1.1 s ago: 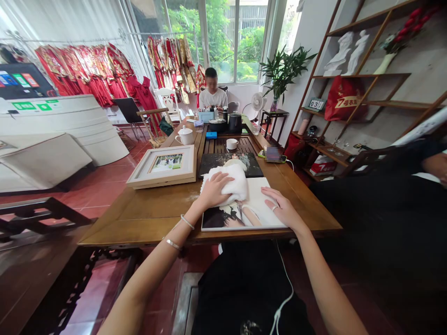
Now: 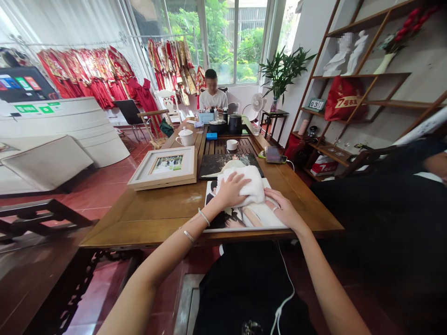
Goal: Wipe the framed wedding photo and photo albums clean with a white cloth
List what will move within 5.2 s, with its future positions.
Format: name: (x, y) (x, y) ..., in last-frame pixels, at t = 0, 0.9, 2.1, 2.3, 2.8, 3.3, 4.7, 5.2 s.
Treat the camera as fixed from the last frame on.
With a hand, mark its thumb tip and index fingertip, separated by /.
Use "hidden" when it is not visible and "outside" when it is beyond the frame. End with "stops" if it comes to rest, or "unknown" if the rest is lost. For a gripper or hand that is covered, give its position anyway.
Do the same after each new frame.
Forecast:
white cloth: (243, 185) (242, 195) (240, 226) (227, 208) (224, 185) (227, 228) (228, 212) (236, 194)
left hand: (246, 198)/(250, 181) (237, 205)/(253, 192) (237, 246)/(251, 218) (221, 222)/(237, 203) (222, 196)/(233, 183) (222, 250)/(240, 220) (226, 229)/(239, 205) (234, 206)/(242, 189)

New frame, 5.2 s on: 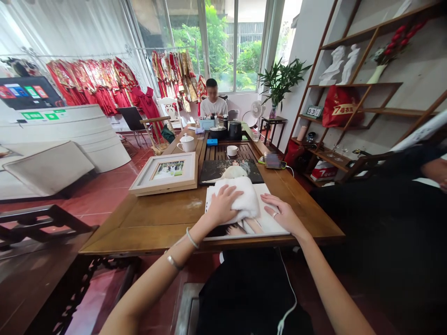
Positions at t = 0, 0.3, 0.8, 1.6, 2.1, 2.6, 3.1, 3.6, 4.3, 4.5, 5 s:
white cloth: (237, 199) (237, 189) (252, 231) (255, 190) (250, 211) (225, 212) (223, 203) (222, 227) (226, 206) (231, 225) (242, 192)
left hand: (235, 211)/(243, 194) (238, 199)/(244, 185) (253, 251)/(263, 222) (253, 192)/(262, 187) (251, 227)/(262, 210) (226, 226)/(233, 207) (225, 217)/(231, 199) (221, 244)/(231, 219) (227, 223)/(232, 203) (232, 244)/(241, 219) (245, 204)/(249, 188)
right hand: (264, 206)/(259, 199) (264, 206)/(259, 199) (268, 209)/(260, 199) (266, 207)/(261, 198) (266, 210)/(266, 191) (265, 206)/(262, 193) stops

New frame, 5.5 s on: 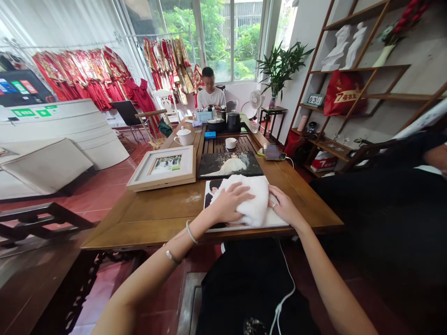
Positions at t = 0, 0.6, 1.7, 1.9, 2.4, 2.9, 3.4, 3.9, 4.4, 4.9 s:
white cloth: (242, 199) (248, 184) (221, 187) (221, 189) (227, 217) (240, 185) (245, 211) (242, 192) (250, 181) (248, 203)
left hand: (242, 212)/(255, 198) (252, 197)/(256, 182) (223, 198)/(228, 183) (223, 201)/(228, 185) (229, 235)/(239, 210) (245, 198)/(248, 181) (251, 232)/(256, 205) (240, 203)/(251, 187) (247, 186)/(259, 180) (257, 220)/(264, 202)
right hand: (265, 199)/(260, 188) (270, 191)/(262, 186) (265, 198)/(260, 190) (265, 198)/(260, 189) (264, 198)/(260, 188) (265, 198)/(261, 187) (267, 199)/(261, 187) (265, 198)/(261, 188) (265, 199)/(262, 193) (272, 197)/(263, 186)

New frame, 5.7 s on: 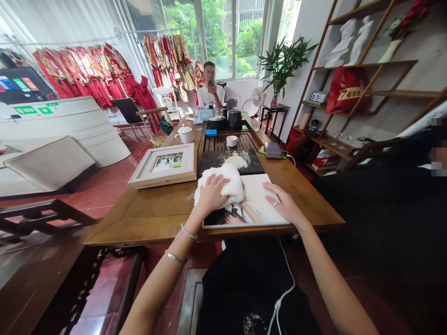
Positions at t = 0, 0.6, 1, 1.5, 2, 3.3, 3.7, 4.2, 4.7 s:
white cloth: (222, 186) (255, 221) (233, 193) (225, 197) (224, 205) (229, 216) (234, 183) (245, 222) (241, 186)
left hand: (225, 196)/(229, 181) (268, 243)/(268, 211) (238, 204)/(242, 187) (227, 211)/(235, 193) (223, 219)/(235, 200) (232, 235)/(241, 209) (240, 193)/(242, 178) (249, 244)/(257, 214) (243, 197)/(251, 182)

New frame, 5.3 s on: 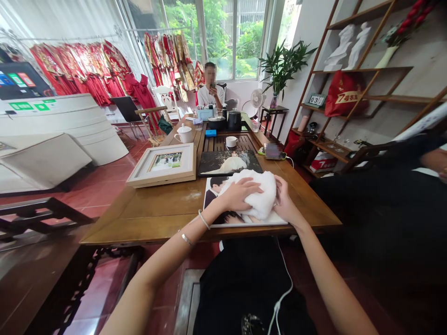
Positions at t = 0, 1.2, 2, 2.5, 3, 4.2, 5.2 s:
white cloth: (250, 194) (249, 197) (225, 195) (223, 186) (221, 220) (239, 211) (246, 217)
left hand: (247, 205)/(263, 194) (258, 209)/(257, 191) (228, 206)/(234, 189) (224, 196)/(231, 181) (217, 237)/(234, 213) (243, 228)/(250, 204) (244, 236)/(261, 214)
right hand: (264, 201)/(272, 179) (268, 196)/(264, 181) stops

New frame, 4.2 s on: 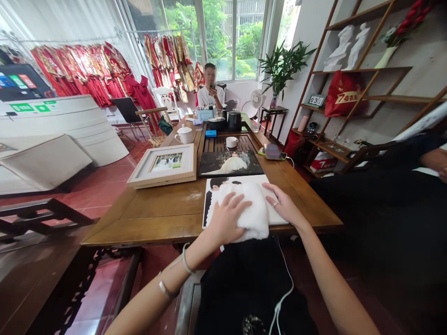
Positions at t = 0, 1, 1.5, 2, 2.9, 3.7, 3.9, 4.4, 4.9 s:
white cloth: (240, 211) (247, 218) (246, 185) (249, 198) (223, 184) (224, 198) (227, 188) (232, 195) (238, 200)
left hand: (244, 228)/(251, 204) (245, 236)/(262, 215) (246, 194)/(257, 182) (255, 213)/(262, 196) (228, 194)/(230, 181) (227, 212)/(232, 194) (234, 198)/(234, 183) (237, 209)/(239, 190) (243, 216)/(247, 196)

